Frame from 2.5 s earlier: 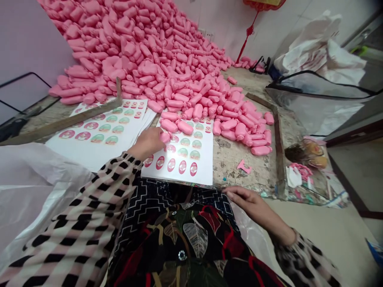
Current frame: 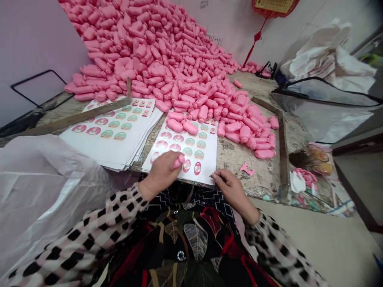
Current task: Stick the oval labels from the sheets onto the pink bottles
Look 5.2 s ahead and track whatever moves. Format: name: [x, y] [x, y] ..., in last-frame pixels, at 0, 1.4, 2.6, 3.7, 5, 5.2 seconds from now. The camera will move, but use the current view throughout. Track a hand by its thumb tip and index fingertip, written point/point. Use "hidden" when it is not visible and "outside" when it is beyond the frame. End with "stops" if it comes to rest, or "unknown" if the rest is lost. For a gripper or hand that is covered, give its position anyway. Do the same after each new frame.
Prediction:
pink bottle: [178, 162] hidden [166, 178] [170, 178] [246, 211] [248, 231]
pink oval label: [197, 168] [197, 168] [190, 164] [178, 176] [245, 215] hidden
left hand: [181, 162]/[183, 161] [191, 192]/[203, 174] [172, 157]/[185, 161] [172, 155]/[188, 159] [200, 190]/[202, 169] [201, 190]/[204, 172]
right hand: [216, 176]/[214, 179] [204, 169]/[205, 172] [196, 164]/[201, 167] [182, 175]/[186, 179] [248, 211]/[249, 207] [250, 229]/[253, 226]

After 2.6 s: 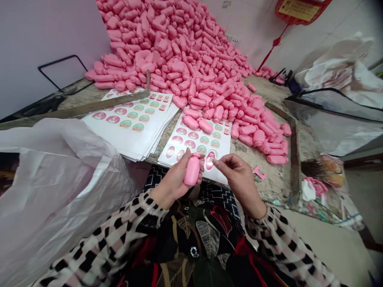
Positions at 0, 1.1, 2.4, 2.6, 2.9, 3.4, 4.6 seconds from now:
pink bottle: [192, 171] [195, 171] [258, 213] [254, 233] hidden hidden hidden
pink bottle: [205, 126] [205, 126] [205, 126] [205, 126] [205, 126] [202, 125] [196, 164]
pink oval label: [210, 160] [196, 171] [255, 216] hidden hidden hidden hidden
left hand: [193, 152]/[204, 157] [193, 150]/[206, 156] [216, 187]/[217, 167] [217, 187]/[219, 170] [216, 188]/[218, 173] [207, 184]/[211, 171] [203, 151]/[205, 149]
right hand: [217, 161]/[220, 164] [202, 171]/[204, 175] [259, 213]/[258, 209] [257, 231]/[258, 228] [250, 199]/[245, 193] [205, 133]/[206, 125] [203, 160]/[197, 154]

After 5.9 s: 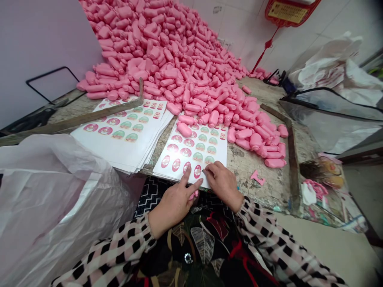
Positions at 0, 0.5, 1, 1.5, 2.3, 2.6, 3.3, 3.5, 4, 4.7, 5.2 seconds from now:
pink bottle: [194, 195] [195, 195] [194, 195] [188, 198] [182, 184] [182, 184] [189, 191] [196, 188] [251, 219] hidden hidden
pink bottle: [184, 130] [184, 130] [184, 130] [184, 130] [184, 130] [184, 130] [184, 130] [184, 130] [184, 130] [184, 130] [183, 157]
pink oval label: [197, 171] [197, 171] [198, 171] [206, 169] [185, 183] [185, 183] [191, 191] [197, 191] hidden hidden hidden
left hand: [194, 194]/[202, 181] [195, 195]/[205, 179] [194, 194]/[204, 177] [194, 201]/[200, 182] [178, 160]/[196, 164] [178, 160]/[197, 164] [184, 165]/[196, 167] [199, 177]/[202, 171] [202, 191]/[202, 174] [191, 200]/[196, 189] [174, 177]/[179, 167]
right hand: [207, 170]/[207, 172] [205, 172]/[205, 174] [202, 170]/[205, 173] [211, 168]/[215, 171] [193, 182]/[196, 185] [192, 182]/[196, 185] [193, 184]/[196, 180] [201, 180]/[200, 183] [249, 220]/[246, 214] [200, 145]/[201, 146] [183, 166]/[184, 153]

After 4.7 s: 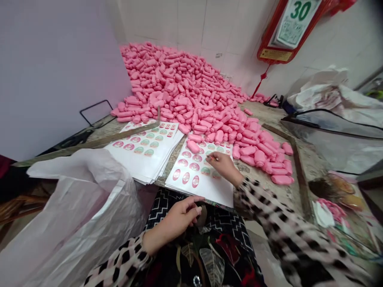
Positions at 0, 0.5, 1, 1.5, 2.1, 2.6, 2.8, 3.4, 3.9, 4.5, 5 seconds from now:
pink bottle: [193, 147] [191, 170] [185, 198] [194, 204] [194, 203] [194, 203] [194, 203] [195, 203] [195, 203] stops
left hand: [200, 210]/[204, 201] [186, 186]/[189, 179] [192, 203]/[191, 199] [192, 209]/[200, 193] [194, 206]/[201, 191] [194, 205]/[201, 191] [194, 205]/[201, 191] [194, 205]/[201, 190] [194, 206]/[201, 190] [195, 204]/[201, 186] [194, 207]/[201, 190]
right hand: [207, 160]/[208, 161] [192, 178]/[194, 166] [206, 179]/[205, 179] [204, 178]/[205, 180] [204, 178]/[205, 179] [204, 179]/[205, 180] [204, 181]/[204, 182] [203, 182]/[204, 183] [203, 183]/[203, 184] [199, 180]/[204, 185] [204, 175]/[210, 180]

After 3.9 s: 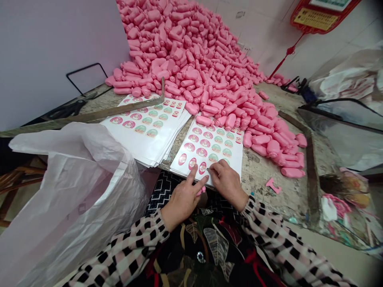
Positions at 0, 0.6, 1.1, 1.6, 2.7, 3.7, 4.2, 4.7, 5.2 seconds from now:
pink bottle: [202, 191] [202, 191] [200, 192] [195, 182] [198, 190] hidden hidden hidden hidden
pink bottle: [274, 149] [274, 149] [274, 149] [274, 149] [274, 149] [274, 149] [275, 148] [234, 171] [188, 187]
pink oval label: [202, 168] [202, 168] [210, 166] [202, 178] [199, 192] hidden hidden hidden hidden
left hand: [200, 192]/[208, 177] [201, 191]/[209, 173] [201, 194]/[209, 177] [191, 159]/[206, 166] [206, 177]/[209, 173] [215, 206]/[216, 190] [204, 210]/[207, 194] [214, 200]/[210, 172] [197, 192]/[196, 186]
right hand: [212, 170]/[211, 172] [207, 167]/[211, 172] [215, 163]/[219, 168] [210, 178]/[214, 181] [212, 184]/[213, 184] [269, 247]/[263, 239] [271, 159]/[272, 150] [255, 172]/[245, 164] [206, 164]/[203, 163]

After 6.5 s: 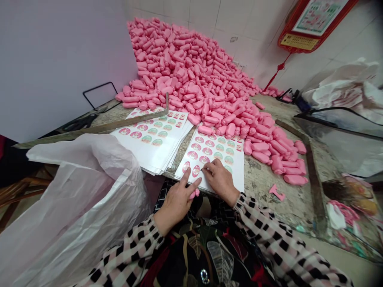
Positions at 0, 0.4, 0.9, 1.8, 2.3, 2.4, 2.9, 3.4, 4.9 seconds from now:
pink bottle: [195, 193] [195, 193] [195, 194] [182, 189] [199, 189] [198, 189] [200, 194] [211, 207] hidden
pink oval label: [196, 171] [196, 171] [195, 171] [208, 169] [201, 189] [201, 189] [202, 193] hidden hidden
left hand: [190, 195]/[201, 180] [189, 196]/[201, 180] [190, 195]/[202, 177] [193, 193]/[194, 180] [195, 169]/[209, 179] [195, 169]/[210, 179] [203, 178]/[210, 181] [223, 222]/[212, 183] [206, 201]/[208, 191]
right hand: [205, 169]/[204, 170] [205, 170]/[205, 172] [202, 170]/[204, 174] [212, 169]/[215, 173] [208, 187]/[213, 190] [208, 189]/[213, 191] [207, 192]/[211, 195] [215, 200]/[211, 200] [282, 171]/[287, 162]

